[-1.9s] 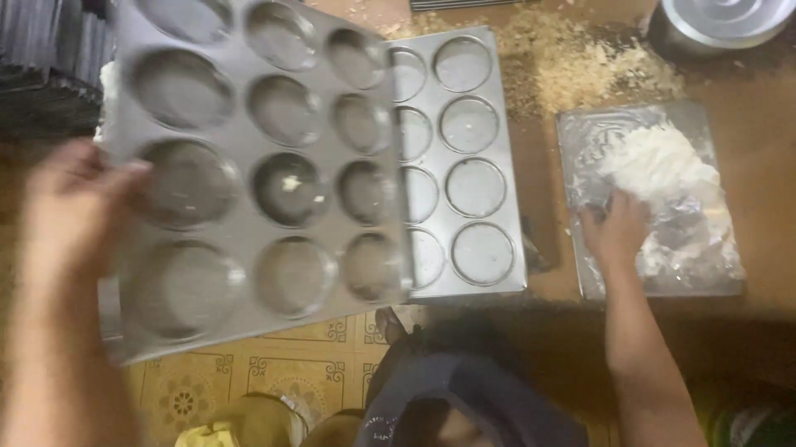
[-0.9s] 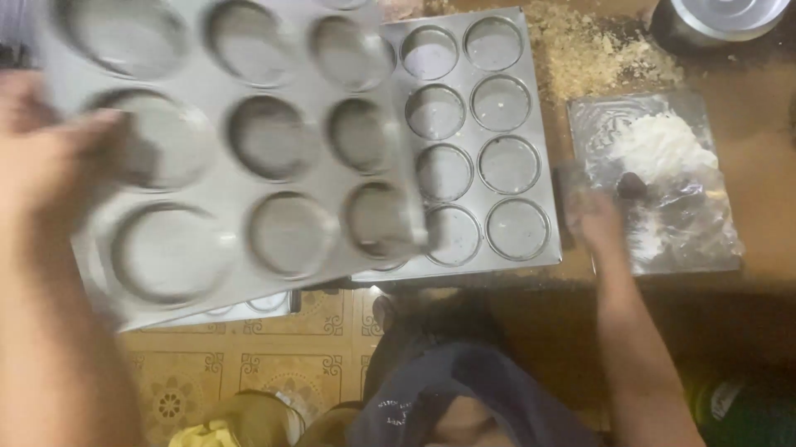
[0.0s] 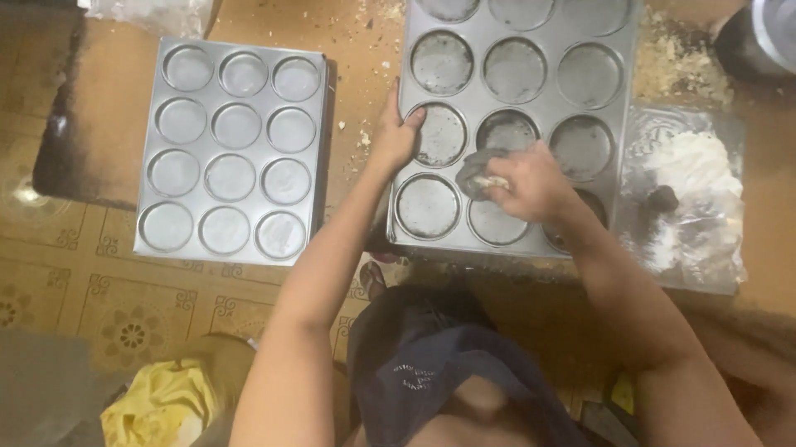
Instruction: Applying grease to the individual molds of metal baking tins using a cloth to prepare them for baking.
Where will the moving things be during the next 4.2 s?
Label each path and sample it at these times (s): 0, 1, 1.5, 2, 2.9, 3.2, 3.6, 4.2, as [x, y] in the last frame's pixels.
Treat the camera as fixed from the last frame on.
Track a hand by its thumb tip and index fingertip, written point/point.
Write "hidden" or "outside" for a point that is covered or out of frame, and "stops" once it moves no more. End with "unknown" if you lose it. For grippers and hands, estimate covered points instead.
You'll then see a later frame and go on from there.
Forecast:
gray scrubbing cloth: [480, 175] [447, 179] [382, 101] [464, 95] [600, 112] [552, 16] [401, 75] outside
left hand: [423, 109]/[398, 76] [424, 119]/[390, 88] [417, 143]/[408, 109] [418, 121]/[395, 84] [422, 106]/[396, 81] [421, 102]/[388, 84] [411, 109]/[388, 85] [415, 110]/[389, 92]
right hand: [487, 179]/[498, 180] [459, 200]/[460, 198] [405, 100]/[407, 99] [486, 103]/[487, 103] [618, 119]/[619, 127] [560, 18]/[565, 18] [414, 81]/[411, 70] outside

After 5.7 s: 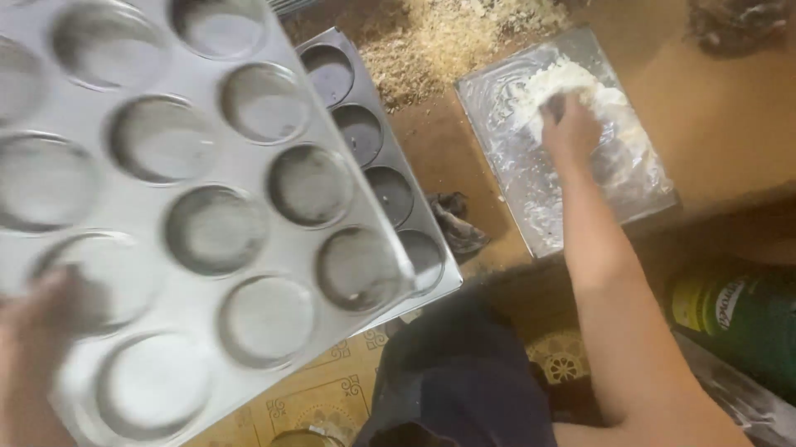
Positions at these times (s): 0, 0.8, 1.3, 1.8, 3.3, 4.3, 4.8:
stained twelve-cup baking tin: [189, 186] [328, 191] [322, 192] [324, 193] [311, 202] [319, 196] [317, 193]
small dark greasing cloth: [553, 107] [392, 290] [350, 189] [306, 67] [533, 88] [301, 249] [250, 358]
left hand: [104, 273]/[32, 268] [265, 308]/[232, 291] [254, 314]/[225, 291] [259, 314]/[233, 288] [259, 311]/[225, 280] [227, 323]/[224, 295] [219, 329]/[221, 294]
right hand: [541, 114]/[554, 109] [382, 288]/[372, 272] [348, 198]/[338, 181] [299, 84]/[302, 67] [521, 93]/[524, 84] [308, 251]/[301, 240] [271, 364]/[261, 354]

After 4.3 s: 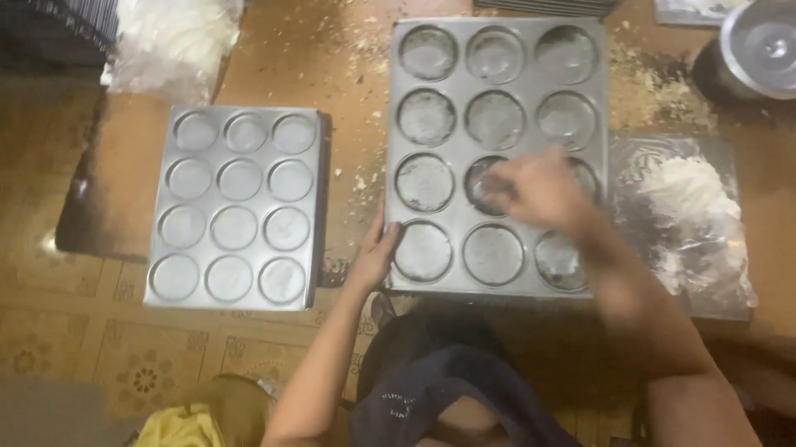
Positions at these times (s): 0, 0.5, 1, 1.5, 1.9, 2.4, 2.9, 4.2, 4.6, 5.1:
stained twelve-cup baking tin: [495, 153] [502, 148] [488, 149] [362, 165] [239, 202] stops
gray scrubbing cloth: [584, 248] [584, 248] [584, 248] [584, 248] [584, 248] [584, 248] [584, 248] [529, 108] [529, 126] [513, 147]
small dark greasing cloth: [494, 185] [419, 253] [512, 202] [537, 151] [617, 233] [659, 246] [667, 229] stops
left hand: [395, 216]/[384, 192] [390, 217]/[386, 190] [402, 210]/[382, 187] [260, 188]/[253, 184] [141, 219]/[127, 209] [333, 186]/[305, 158] [429, 199]/[403, 166] [412, 175]/[389, 141] [413, 178]/[390, 147] [424, 171]/[397, 145]
right hand: [497, 190]/[492, 178] [422, 271]/[418, 257] [510, 211]/[505, 202] [536, 163]/[538, 142] [614, 236]/[619, 219] [647, 241]/[657, 237] [657, 233]/[672, 220] [516, 136]/[521, 142] [531, 144]/[542, 149] [519, 149]/[523, 152]

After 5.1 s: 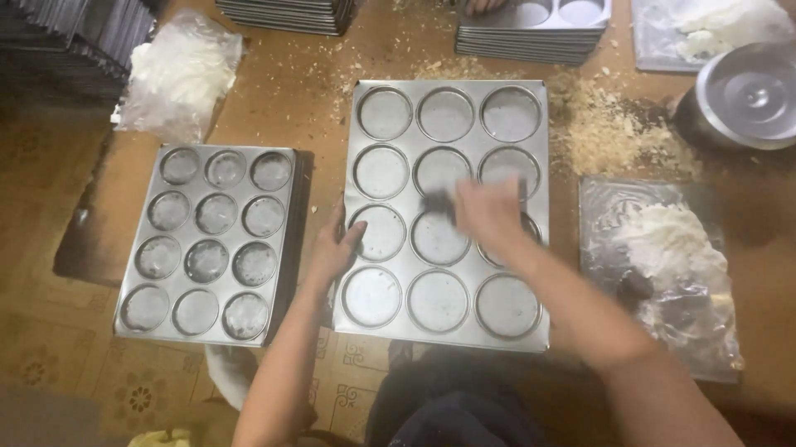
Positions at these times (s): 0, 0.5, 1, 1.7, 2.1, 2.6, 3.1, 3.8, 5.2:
gray scrubbing cloth: [439, 205] [443, 152] [381, 118] [351, 104] [353, 99] [387, 110] [349, 142] [337, 224] [306, 214]
left hand: [364, 222]/[343, 195] [354, 218]/[338, 196] [340, 222]/[328, 195] [351, 226]/[335, 198] [350, 221]/[335, 195] [347, 223]/[335, 195] [351, 226]/[336, 197] [361, 229]/[350, 206] [348, 269]/[342, 228]
right hand: [463, 201]/[467, 204] [470, 148]/[474, 148] [406, 121]/[412, 120] [357, 101]/[360, 93] [359, 95]/[370, 90] [402, 115]/[413, 111] [369, 145]/[368, 142] [355, 210]/[355, 204] [335, 224]/[338, 218]

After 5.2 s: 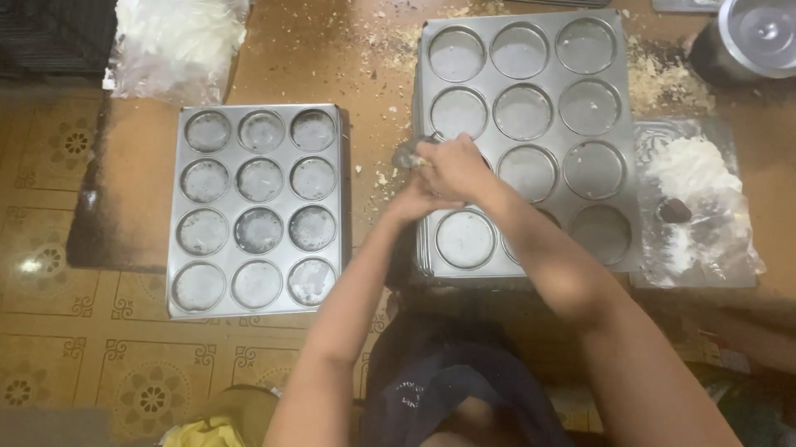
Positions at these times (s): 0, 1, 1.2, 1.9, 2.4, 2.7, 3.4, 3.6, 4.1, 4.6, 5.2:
light silver twelve-cup baking tin: [525, 142] [528, 140] [530, 142] [527, 141] [529, 141] [528, 139] [428, 111] [371, 71] [392, 106] [277, 40] [525, 138]
gray scrubbing cloth: [409, 155] [522, 251] [571, 192] [594, 152] [587, 117] [587, 107] [655, 171] [669, 204] [661, 212] [649, 233] [631, 205]
left hand: [458, 208]/[439, 169] [462, 147]/[423, 102] [466, 148]/[427, 101] [452, 160]/[425, 132] [450, 156]/[425, 131] [450, 159]/[428, 136] [347, 114]/[329, 84] [284, 40]/outside [378, 126]/[372, 77] [149, 57]/outside [467, 150]/[438, 125]
right hand: [430, 166]/[432, 160] [528, 272]/[533, 274] [563, 216]/[568, 212] [590, 165]/[588, 167] [586, 131]/[587, 123] [608, 129]/[608, 129] [647, 187]/[649, 189] [665, 217]/[664, 230] [662, 225]/[660, 233] [650, 238]/[653, 231] [594, 205]/[588, 203]

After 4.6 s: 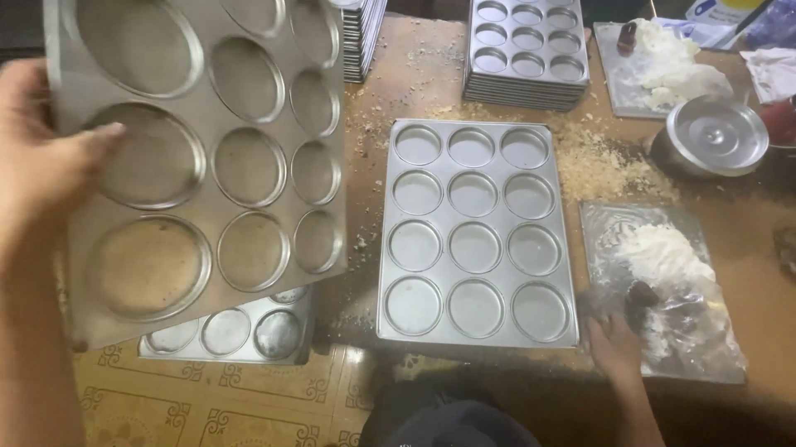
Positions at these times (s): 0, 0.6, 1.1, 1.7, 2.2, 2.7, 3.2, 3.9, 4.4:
light silver twelve-cup baking tin: [234, 124] [470, 214] [480, 218] [477, 218] stops
gray scrubbing cloth: [591, 310] [578, 283] [578, 283] [578, 283] hidden hidden hidden hidden hidden
small dark greasing cloth: [642, 296] [642, 296] [642, 286] [641, 243] [531, 311] [536, 232] [530, 140] [427, 133] [422, 194]
left hand: [130, 130]/[94, 82] [413, 219]/[391, 197] [438, 229]/[413, 210] [425, 226]/[399, 203] [410, 232]/[389, 206] [406, 227]/[387, 200] stops
right hand: [591, 316]/[601, 311] [547, 282]/[545, 280] [643, 284]/[648, 278] [636, 247]/[637, 240] [537, 308]/[531, 295] [539, 234]/[537, 222] [526, 141]/[526, 134] [422, 138]/[426, 125] [421, 201]/[421, 188]

